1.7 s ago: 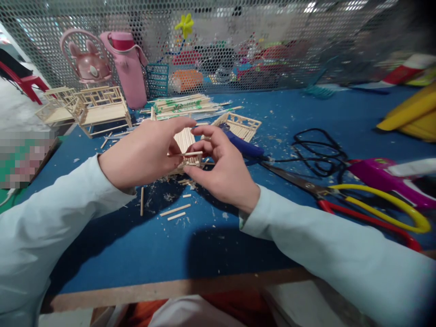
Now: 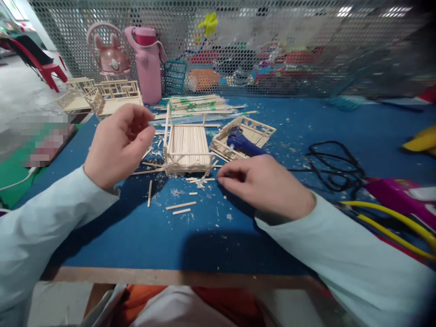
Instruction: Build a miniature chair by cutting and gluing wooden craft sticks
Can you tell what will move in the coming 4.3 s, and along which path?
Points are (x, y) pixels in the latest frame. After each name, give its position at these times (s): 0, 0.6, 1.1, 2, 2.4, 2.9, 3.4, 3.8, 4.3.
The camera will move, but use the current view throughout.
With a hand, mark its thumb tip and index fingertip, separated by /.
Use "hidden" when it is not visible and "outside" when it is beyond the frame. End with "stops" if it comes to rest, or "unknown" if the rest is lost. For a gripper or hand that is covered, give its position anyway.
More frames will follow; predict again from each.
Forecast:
short wooden stick piece: hidden (208, 186) (199, 177) (200, 166) (196, 164) (196, 164) (197, 163) (198, 163) hidden
left hand: (153, 135)/(156, 124) (162, 156)/(161, 143) (198, 189)/(199, 180) (163, 155)/(174, 132) (186, 161)/(202, 133) (189, 157)/(201, 138) (190, 157)/(201, 138) (190, 158)/(202, 137) (203, 199)/(201, 202)
right hand: (217, 176)/(217, 179) (214, 183)/(218, 189) (204, 179)/(206, 179) (201, 169)/(200, 172) (200, 167)/(198, 172) (202, 167)/(206, 172) (206, 166)/(212, 142) (201, 163)/(200, 166) (208, 204)/(211, 208)

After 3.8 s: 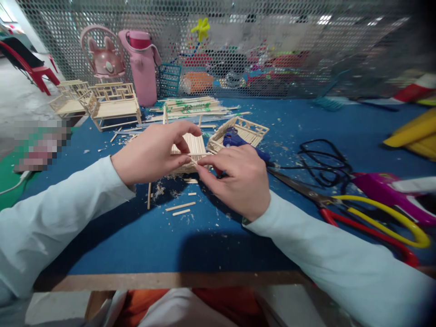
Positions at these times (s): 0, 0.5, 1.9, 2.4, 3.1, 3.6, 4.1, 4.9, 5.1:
short wooden stick piece: (196, 163) hidden hidden (224, 212) (228, 220) (225, 175) (230, 173) (234, 183) (228, 184)
blue-handled cutting pliers: hidden (245, 182) (336, 237) (283, 206) hidden (277, 223) (281, 228) hidden hidden
left hand: (187, 158)/(199, 138) (203, 199)/(201, 202) (279, 276)/(282, 297) (235, 211)/(227, 211) (238, 223)/(236, 211) (219, 173)/(226, 195) (226, 177)/(233, 188) (234, 187)/(239, 196) (231, 189)/(237, 197)
right hand: (198, 163)/(197, 166) (207, 204)/(210, 208) (298, 286)/(272, 231) (245, 224)/(236, 191) (241, 217)/(241, 187) (229, 236)/(215, 179) (232, 242)/(213, 178) (225, 218)/(213, 185) (227, 212)/(214, 184)

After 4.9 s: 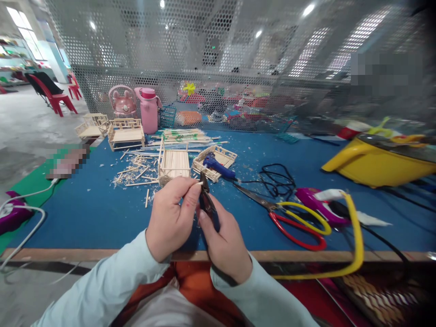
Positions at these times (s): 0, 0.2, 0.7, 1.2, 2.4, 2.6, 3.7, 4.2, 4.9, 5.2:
short wooden stick piece: (199, 183) (196, 185) (183, 184) (191, 197) (208, 185) (212, 191) (154, 154) (156, 163) (173, 184) (182, 192)
blue-handled cutting pliers: (206, 197) (208, 200) (221, 197) (223, 201) stops
scissors with red and yellow handles: (282, 213) (282, 213) (282, 213) (279, 210) (222, 236) (225, 234) (287, 227) (282, 218) (277, 207) (277, 207)
left hand: (198, 185)/(203, 192) (196, 186)/(202, 193) (179, 183)/(184, 200) (187, 196)/(191, 216) (203, 186)/(201, 208) (207, 190)/(206, 212) (148, 154)/(152, 164) (154, 166)/(157, 176) (172, 186)/(163, 196) (180, 194)/(170, 204)
right hand: (198, 210)/(193, 190) (200, 207)/(193, 189) (221, 212)/(219, 191) (302, 213)/(284, 204) (209, 237)/(196, 218) (222, 240)/(196, 209) (288, 225)/(283, 218) (240, 159)/(237, 152) (222, 215)/(233, 209) (197, 195)/(195, 192)

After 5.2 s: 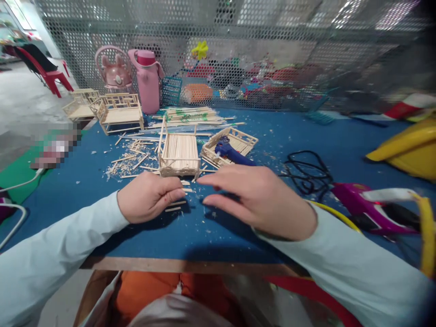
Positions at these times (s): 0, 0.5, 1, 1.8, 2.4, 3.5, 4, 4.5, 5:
partly built miniature stick chair: (180, 152) (180, 152) (187, 157) (188, 158) (189, 159) (189, 159) (189, 159) (181, 155) (182, 155)
short wooden stick piece: (187, 190) (199, 204) (194, 172) (188, 169) hidden hidden hidden hidden hidden
left hand: (185, 193)/(173, 204) (196, 203)/(183, 215) (177, 162)/(194, 143) (187, 163)/(203, 144) (187, 161)/(208, 140) (188, 159)/(209, 143) (196, 164)/(209, 144) (170, 179)/(168, 177) (177, 170)/(182, 148)
right hand: (207, 195)/(204, 189) (199, 203)/(197, 208) (193, 175)/(199, 179) (192, 169)/(197, 174) (232, 211)/(231, 203) (200, 171)/(193, 163) (193, 168)/(190, 169) (186, 167)/(188, 167) (187, 167)/(188, 167)

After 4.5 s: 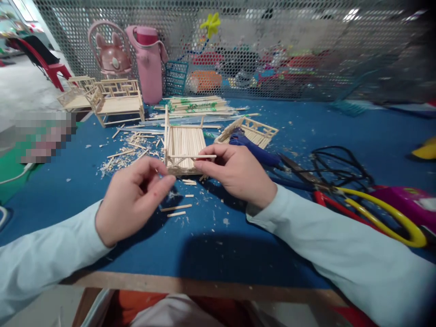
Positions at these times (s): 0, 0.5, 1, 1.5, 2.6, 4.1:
partly built miniature stick chair: (186, 148) (187, 149) (193, 151) (195, 153) (193, 152) (188, 152)
left hand: (172, 177)/(169, 175) (181, 166)/(187, 140) (194, 157)/(209, 136) (196, 155)/(212, 131) (188, 160)/(203, 141) (166, 167)/(173, 167)
right hand: (192, 163)/(194, 163) (192, 163)/(194, 163) (193, 163)/(197, 168) (197, 173)/(197, 161) (199, 173)/(193, 159) (195, 151)/(197, 156)

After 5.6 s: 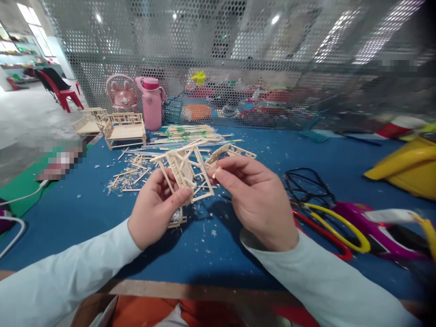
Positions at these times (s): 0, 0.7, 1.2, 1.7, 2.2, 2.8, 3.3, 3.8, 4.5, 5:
partly built miniature stick chair: (185, 174) (184, 173) (178, 167) (177, 169) (177, 171) (177, 178) (175, 179) (176, 178) (175, 182) (174, 184)
short wooden stick piece: (216, 173) (202, 178) (186, 182) (184, 181) (185, 184) (187, 182) (184, 188) (184, 191) stops
left hand: (195, 186)/(178, 183) (185, 186)/(165, 162) (176, 185)/(183, 178) (182, 188)/(183, 178) (181, 188)/(181, 183) (163, 191)/(147, 182) (194, 229)/(185, 229) (181, 194)/(185, 189) (184, 197)/(185, 190) (190, 209)/(192, 206)
right hand: (216, 168)/(219, 163) (210, 182)/(201, 186) (199, 175)/(189, 182) (197, 177)/(186, 186) (193, 180)/(186, 186) (191, 178)/(211, 173) (189, 180)/(211, 171) (189, 187)/(215, 173) (184, 197)/(199, 174) (183, 198)/(198, 176)

